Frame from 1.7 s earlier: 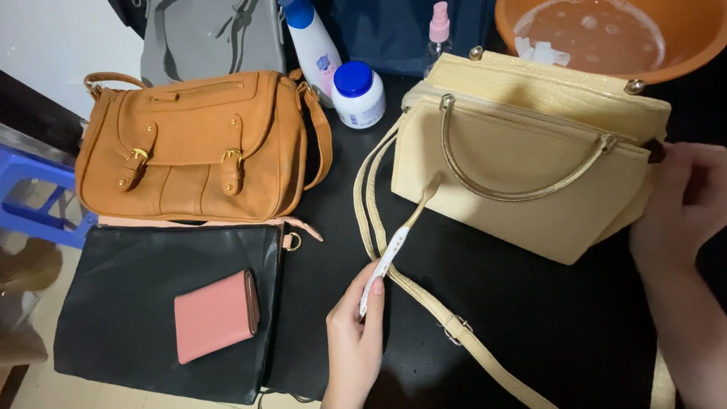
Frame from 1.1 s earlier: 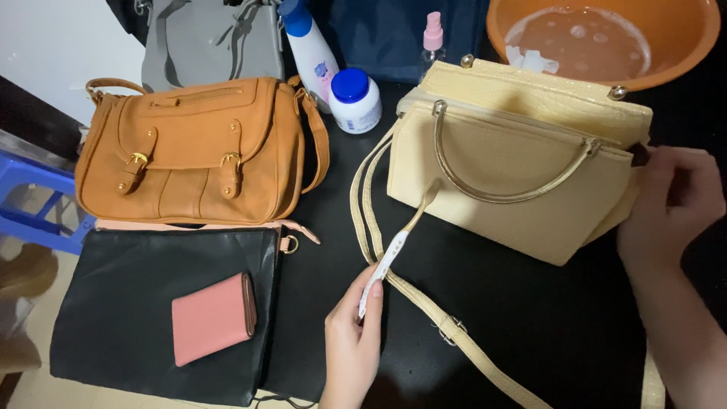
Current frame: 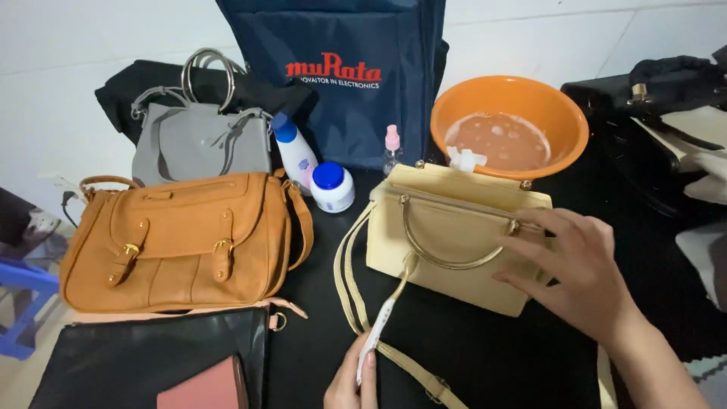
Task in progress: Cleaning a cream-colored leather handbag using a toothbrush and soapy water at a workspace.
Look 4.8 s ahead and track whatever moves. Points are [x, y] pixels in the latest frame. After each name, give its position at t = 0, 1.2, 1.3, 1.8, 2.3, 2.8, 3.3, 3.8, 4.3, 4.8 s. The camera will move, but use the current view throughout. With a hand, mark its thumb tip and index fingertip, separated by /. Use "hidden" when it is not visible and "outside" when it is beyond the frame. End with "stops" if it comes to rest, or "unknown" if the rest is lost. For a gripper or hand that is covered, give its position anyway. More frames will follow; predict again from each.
white and gold toothbrush: [386, 310] [398, 306] [398, 305] [400, 309] [396, 314] [415, 270] [439, 273] [435, 281] [403, 273] [370, 269]
left hand: [369, 355]/[374, 337] [381, 348]/[382, 328] [380, 348]/[382, 330] [383, 350]/[386, 331] [381, 352]/[383, 329] [389, 299]/[396, 275] [413, 293]/[421, 275] [406, 300]/[414, 284] [373, 292]/[380, 283] [348, 291]/[352, 277]
right hand: [498, 272]/[501, 240] [508, 159]/[499, 143] [514, 160]/[500, 150] [507, 165]/[492, 173] [616, 262]/[588, 258] [596, 258]/[567, 268] [557, 260]/[544, 277] [556, 257]/[544, 281] [553, 259]/[546, 248] [557, 259]/[551, 283]

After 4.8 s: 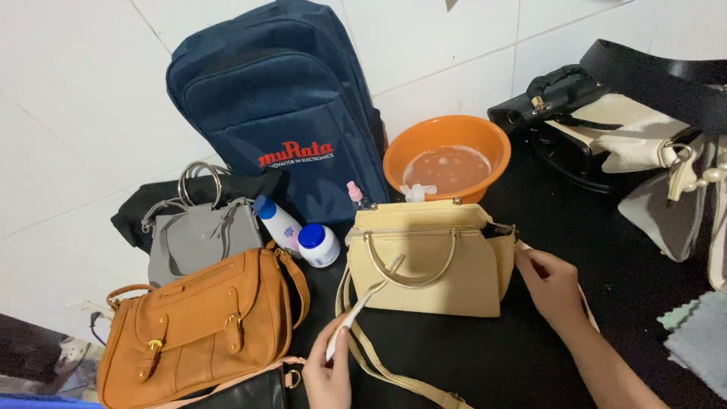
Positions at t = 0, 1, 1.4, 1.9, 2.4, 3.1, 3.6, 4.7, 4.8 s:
white and gold toothbrush: [359, 306] [400, 299] [414, 317] [379, 342] [382, 341] [378, 341] [358, 333] [367, 338] [368, 339]
left hand: [343, 330]/[346, 318] [382, 322]/[390, 310] [393, 337]/[400, 329] [363, 361]/[365, 347] [362, 362]/[365, 361] [358, 360]/[361, 359] [341, 360]/[345, 357] [353, 363]/[355, 367] [355, 363]/[355, 368]
right hand: [518, 254]/[521, 277] [517, 258]/[510, 268] [516, 257]/[510, 268] [523, 251]/[527, 277] [525, 250]/[533, 281] [527, 251]/[529, 277] stops

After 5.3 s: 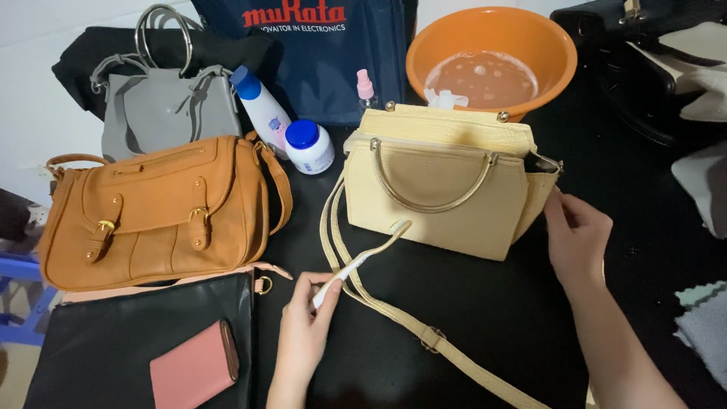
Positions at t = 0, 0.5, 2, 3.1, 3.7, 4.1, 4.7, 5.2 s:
white and gold toothbrush: [358, 261] [382, 279] [353, 249] [371, 265] [348, 284] [374, 288] [372, 283] [386, 287]
left hand: [338, 285]/[337, 287] [376, 311]/[376, 318] [352, 283]/[352, 287] [364, 287]/[384, 308] [353, 293]/[360, 325] [377, 299]/[385, 333] [376, 299]/[394, 324] [388, 302]/[399, 333]
right hand: [550, 192]/[541, 224] [547, 192]/[537, 220] [544, 193]/[531, 203] [547, 201]/[534, 209] [546, 196]/[531, 205] [546, 197]/[533, 198] [546, 199]/[533, 205] [545, 199]/[532, 203]

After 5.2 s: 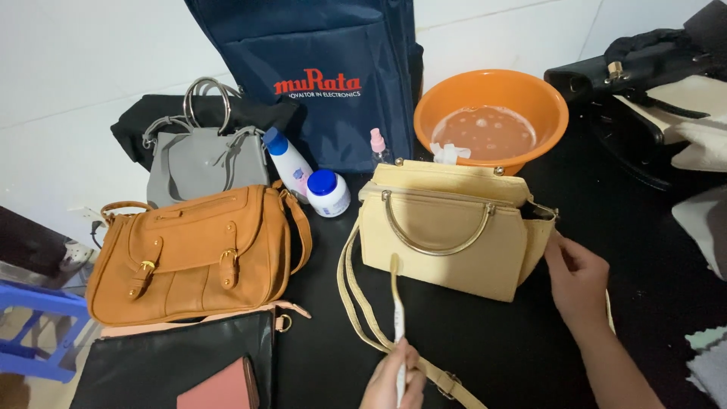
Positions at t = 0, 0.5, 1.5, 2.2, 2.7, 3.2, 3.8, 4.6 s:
white and gold toothbrush: [399, 323] [374, 311] [341, 265] [345, 268] [359, 278] [343, 273] [343, 263] [349, 285]
left hand: [401, 338]/[412, 369] [376, 320]/[398, 341] [326, 287]/[328, 270] [330, 290]/[336, 282] [345, 299]/[353, 295] [330, 295]/[337, 291] [330, 285]/[337, 284] [337, 301]/[344, 302]
right hand: [548, 239]/[536, 243] [547, 242]/[543, 230] [545, 242]/[538, 232] [543, 241]/[536, 236] [541, 239]/[529, 244] [543, 238]/[543, 225] [544, 239]/[535, 237] [542, 242]/[537, 233]

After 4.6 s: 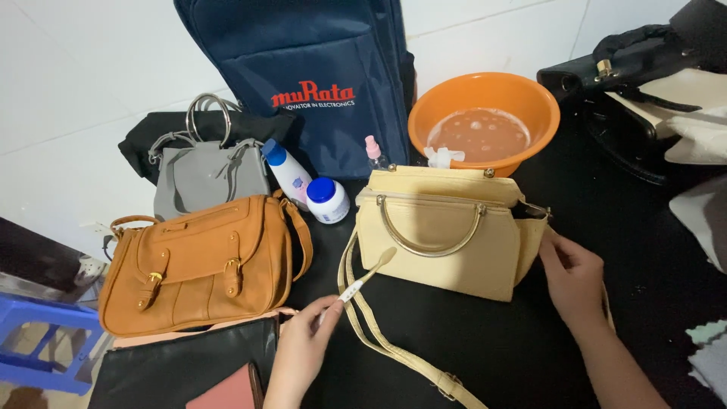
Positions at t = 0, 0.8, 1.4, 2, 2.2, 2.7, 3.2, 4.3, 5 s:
white and gold toothbrush: [351, 290] [354, 282] [338, 274] [333, 277] [355, 294] [357, 306] [338, 290] [356, 281] [359, 280]
left hand: [339, 307]/[346, 307] [341, 299]/[344, 292] [326, 298]/[330, 291] [321, 299]/[327, 297] [340, 311]/[348, 309] [344, 318]/[351, 319] [328, 309]/[332, 305] [340, 294]/[344, 292] [344, 301]/[350, 299]

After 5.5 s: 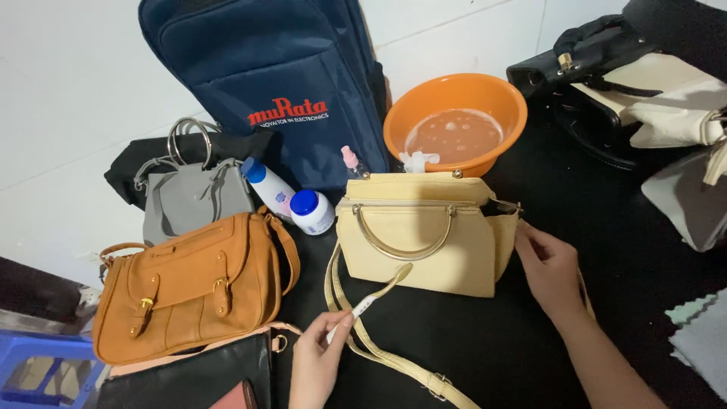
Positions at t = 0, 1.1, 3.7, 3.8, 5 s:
white and gold toothbrush: [365, 303] [289, 229] [317, 235] [333, 238] [592, 268]
cream leather handbag: [420, 234] [415, 232] [409, 236] [409, 236] [394, 235]
left hand: [350, 319]/[357, 315] [295, 257]/[294, 249] [320, 263]/[334, 254] [337, 268]/[348, 262] [310, 255]/[317, 246]
right hand: [514, 233]/[513, 218] [526, 232]/[535, 264] unknown

